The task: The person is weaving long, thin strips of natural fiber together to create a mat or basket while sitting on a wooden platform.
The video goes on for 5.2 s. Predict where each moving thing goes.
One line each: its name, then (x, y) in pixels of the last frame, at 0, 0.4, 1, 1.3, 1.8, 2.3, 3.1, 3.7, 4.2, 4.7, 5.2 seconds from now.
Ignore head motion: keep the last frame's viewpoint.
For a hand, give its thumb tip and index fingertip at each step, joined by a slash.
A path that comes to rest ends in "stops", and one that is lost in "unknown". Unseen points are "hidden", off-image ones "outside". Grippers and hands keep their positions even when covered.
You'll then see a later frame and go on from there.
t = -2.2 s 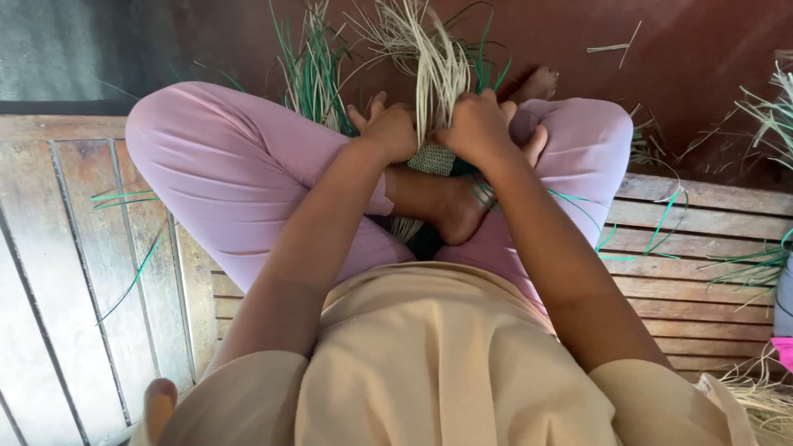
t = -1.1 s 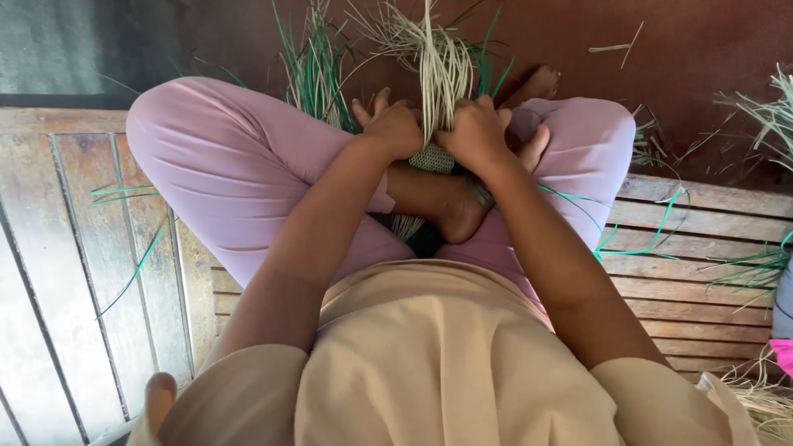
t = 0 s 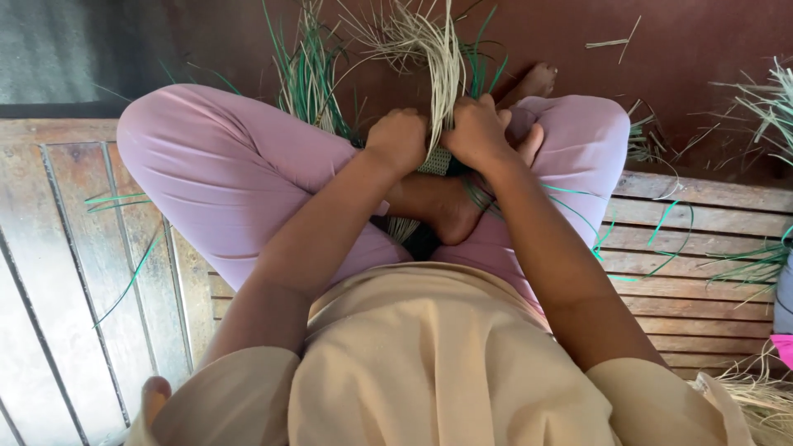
left hand: (415, 136)/(415, 137) (416, 147)/(413, 150) (414, 146)/(418, 155) (424, 153)/(421, 151) (421, 143)/(426, 139) (423, 148)/(422, 155) (419, 146)/(422, 144) (421, 145)/(426, 139) (429, 145)/(426, 146) (420, 137)/(416, 139) (420, 139)/(417, 147)
right hand: (436, 132)/(454, 127) (436, 136)/(447, 140) (430, 149)/(447, 151) (445, 106)/(453, 99) (431, 134)/(456, 139) (437, 88)/(456, 85) (437, 119)/(453, 125) (440, 143)/(464, 147) (442, 156)/(459, 157) (436, 158)/(452, 157) (452, 119)/(467, 122)

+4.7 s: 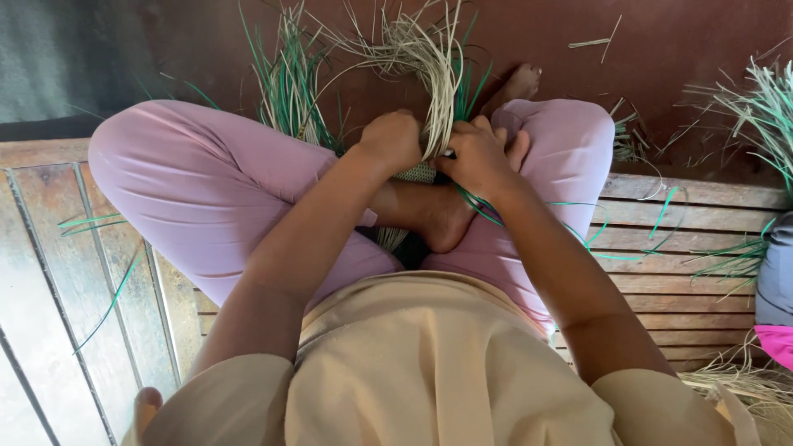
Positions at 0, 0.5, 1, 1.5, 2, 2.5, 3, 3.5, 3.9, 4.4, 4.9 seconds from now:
left hand: (412, 141)/(409, 142) (412, 142)/(409, 150) (413, 144)/(417, 131) (414, 144)/(413, 148) (416, 147)/(420, 137) (417, 147)/(419, 141) (417, 143)/(414, 145) (419, 147)/(418, 148) (420, 144)/(418, 140) (428, 145)/(424, 132) (428, 156)/(414, 144)
right hand: (429, 161)/(445, 160) (444, 122)/(458, 125) (440, 137)/(457, 142) (437, 159)/(451, 157) (441, 137)/(460, 136) (437, 162)/(455, 160) (444, 134)/(462, 129) (438, 144)/(454, 158) (445, 108)/(453, 101) (441, 144)/(455, 144) (453, 98)/(456, 93)

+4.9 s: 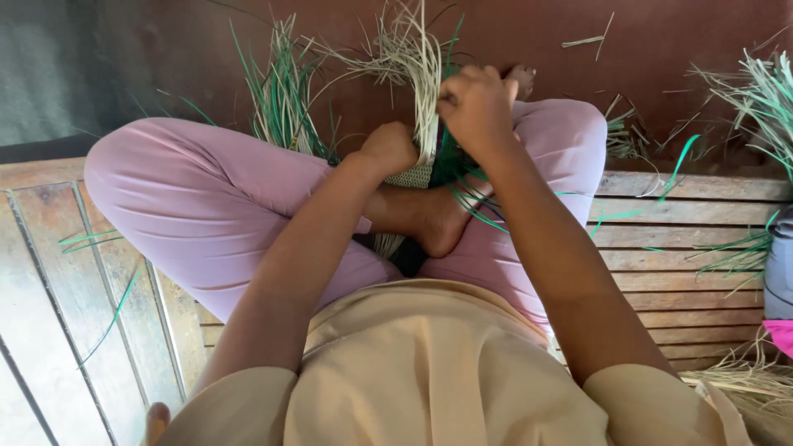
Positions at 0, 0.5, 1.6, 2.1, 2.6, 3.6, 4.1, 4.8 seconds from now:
left hand: (421, 160)/(408, 150) (422, 151)/(421, 145) (420, 152)/(417, 160) (424, 148)/(415, 160) (422, 153)/(423, 152) (427, 80)/(430, 69) (390, 54)/(397, 59) outside
right hand: (442, 103)/(444, 98) (449, 137)/(453, 140) (445, 152)/(450, 148) (451, 134)/(453, 135) (439, 160)/(451, 158) (457, 126)/(451, 114) (599, 46)/(611, 28) outside

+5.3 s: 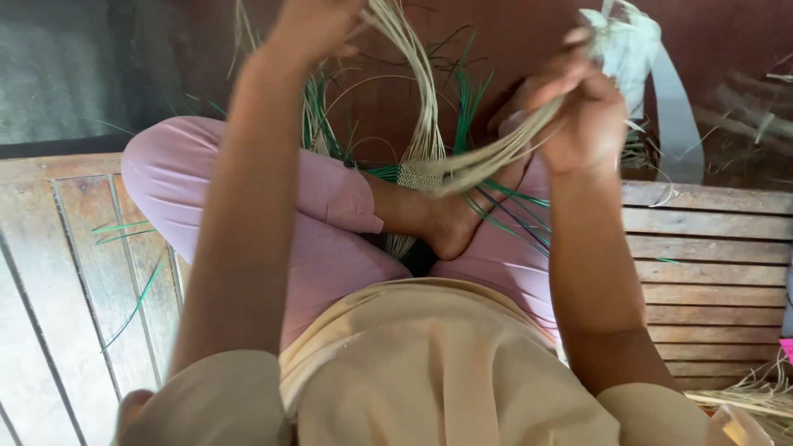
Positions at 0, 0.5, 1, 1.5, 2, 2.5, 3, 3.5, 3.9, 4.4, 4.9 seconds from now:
partly woven green and cream fiber mat: (423, 176) (427, 165) (432, 169) (432, 172) (431, 161) (429, 165) stops
left hand: outside (473, 107)/(478, 89) (437, 170)/(446, 131) (485, 153)/(478, 142) (494, 92)/(481, 104) (492, 5)/outside (430, 139)/(414, 90) (442, 153)/(425, 120) (438, 158)/(427, 151) (444, 149)/(433, 130) (446, 148)/(431, 128)
right hand: (571, 69)/(577, 43) (302, 300)/(287, 278) (476, 222)/(473, 151) (521, 49)/(514, 44) unknown

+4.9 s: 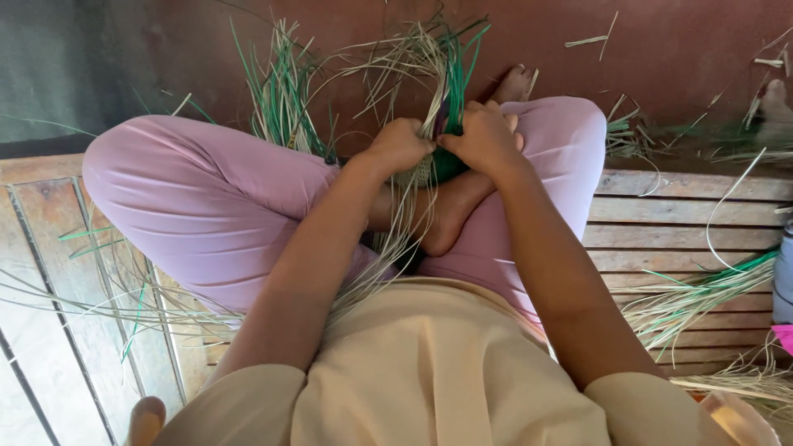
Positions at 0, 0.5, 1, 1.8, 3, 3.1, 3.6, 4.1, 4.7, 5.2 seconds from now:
left hand: (438, 147)/(421, 125) (432, 158)/(422, 149) (440, 152)/(424, 125) (438, 156)/(426, 130) (435, 152)/(434, 142) (437, 153)/(437, 143) (435, 155)/(430, 153) (428, 151)/(423, 147) stops
right hand: (439, 137)/(454, 137) (446, 134)/(460, 126) (441, 142)/(467, 134) (446, 140)/(466, 133) (452, 138)/(469, 133) (451, 141)/(465, 136) (453, 114)/(463, 109) (443, 139)/(460, 132) (447, 127)/(460, 117) (452, 135)/(463, 127)

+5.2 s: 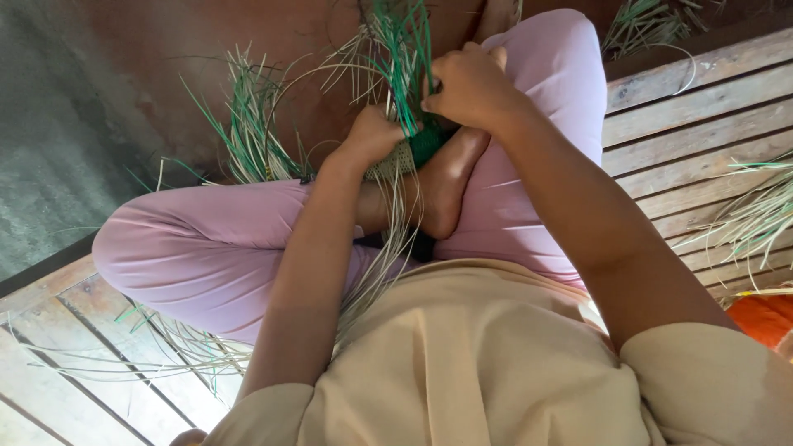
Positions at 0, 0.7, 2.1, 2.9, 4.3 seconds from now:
right hand: (426, 107)/(436, 93) (422, 106)/(434, 98) (426, 120)/(442, 107) (433, 103)/(436, 90) (438, 94)/(446, 87)

